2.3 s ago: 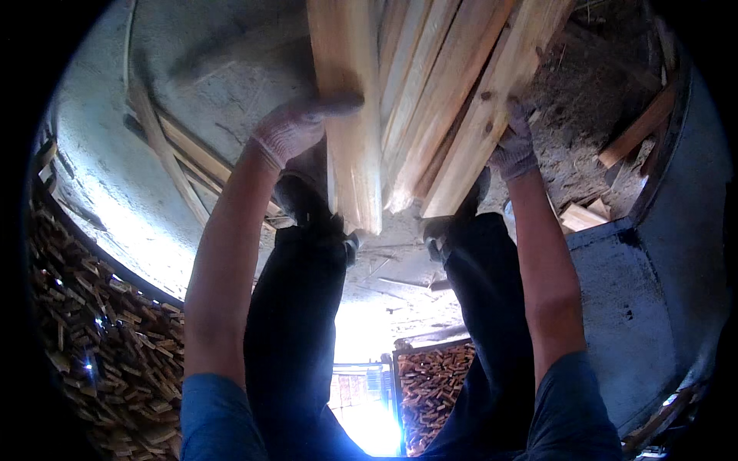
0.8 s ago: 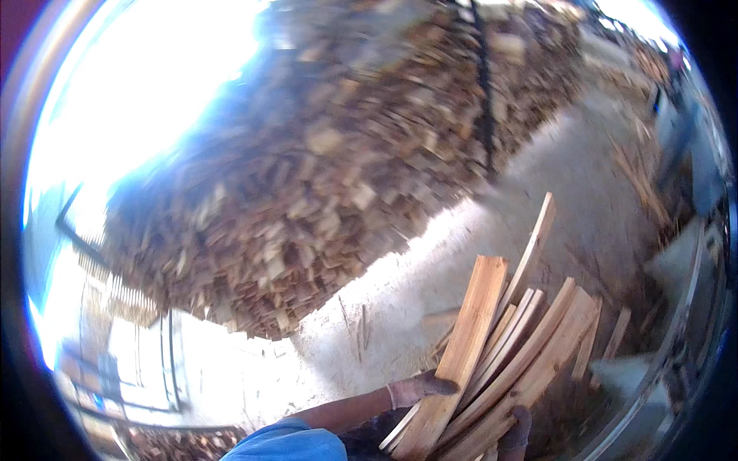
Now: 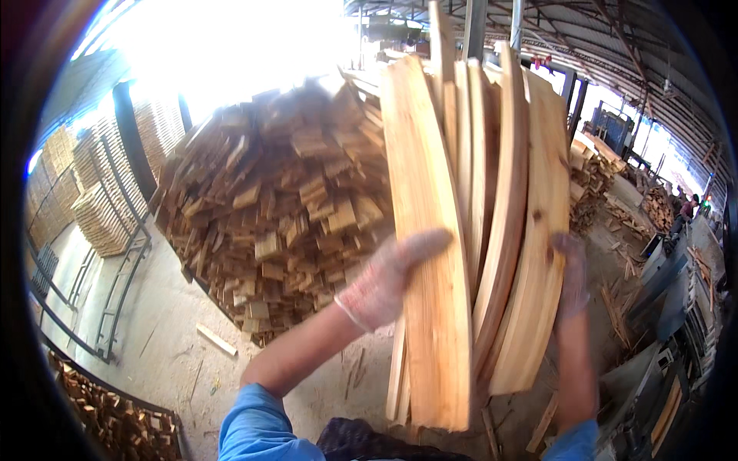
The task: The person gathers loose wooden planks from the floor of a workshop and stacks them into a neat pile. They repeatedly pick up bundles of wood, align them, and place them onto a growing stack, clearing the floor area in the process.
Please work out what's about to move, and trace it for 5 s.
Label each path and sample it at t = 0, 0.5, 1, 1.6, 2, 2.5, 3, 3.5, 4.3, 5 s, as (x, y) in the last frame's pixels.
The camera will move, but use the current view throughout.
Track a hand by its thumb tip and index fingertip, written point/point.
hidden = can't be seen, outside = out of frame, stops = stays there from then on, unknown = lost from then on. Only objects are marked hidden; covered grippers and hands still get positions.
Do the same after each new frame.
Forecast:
bundle of wooden planks: (475, 236) (397, 90) (406, 92) (300, 96) (300, 96) (300, 96) (300, 97) (303, 94) (310, 90) (254, 104)
left hand: (441, 242)/(446, 234) (367, 46)/(357, 43) (404, 108)/(403, 75) (239, 81)/(220, 76) (276, 114)/(275, 86) (326, 83)/(336, 50) (293, 66)/(305, 50) (297, 69)/(303, 59) (289, 105)/(296, 75) (271, 146)/(249, 115)
right hand: (556, 238)/(549, 240) (441, 36)/(448, 39) (405, 96)/(427, 70) (356, 98)/(370, 61) (357, 96)/(370, 61) (358, 93)/(368, 63) (333, 94)/(335, 87) (305, 90)/(310, 81) (336, 118)/(343, 99) (362, 141)/(383, 101)

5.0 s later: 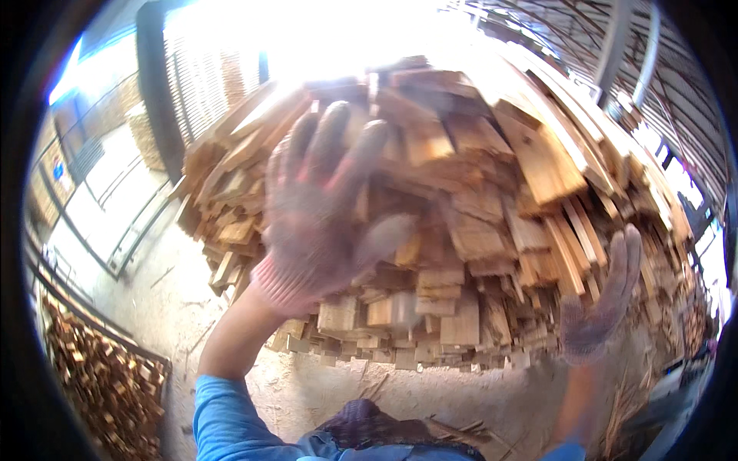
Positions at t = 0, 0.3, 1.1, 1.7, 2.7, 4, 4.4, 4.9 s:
left hand: (408, 205)/(382, 121) (379, 179)/(380, 128) (434, 360)/(445, 336) (367, 437)/(375, 434) outside outside outside outside
right hand: (570, 287)/(618, 224) (558, 259)/(603, 224) outside outside (191, 440)/(190, 438) outside outside outside

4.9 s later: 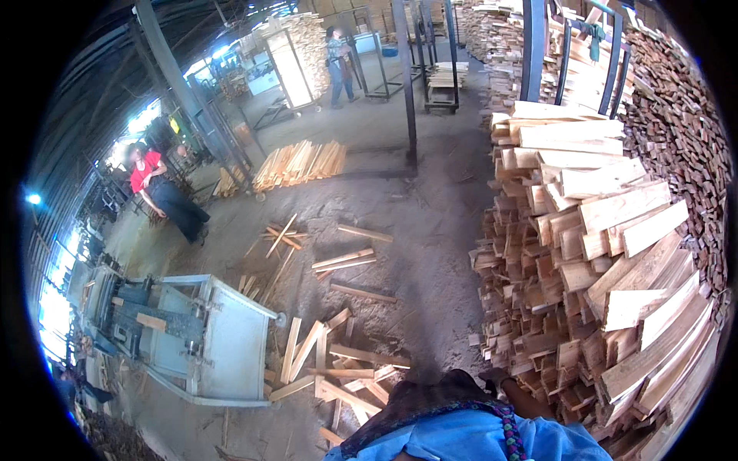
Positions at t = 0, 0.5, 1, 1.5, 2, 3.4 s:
left hand: (365, 420)/(367, 423) (360, 395)/(363, 398) (363, 369)/(367, 375) (362, 341)/(365, 348) (367, 307)/(367, 313) (378, 275)/(375, 282)
right hand: (475, 378)/(481, 380) (468, 359)/(474, 360) (420, 275)/(426, 277) (456, 290)/(463, 293) (448, 267)/(453, 269) (445, 222)/(449, 225)

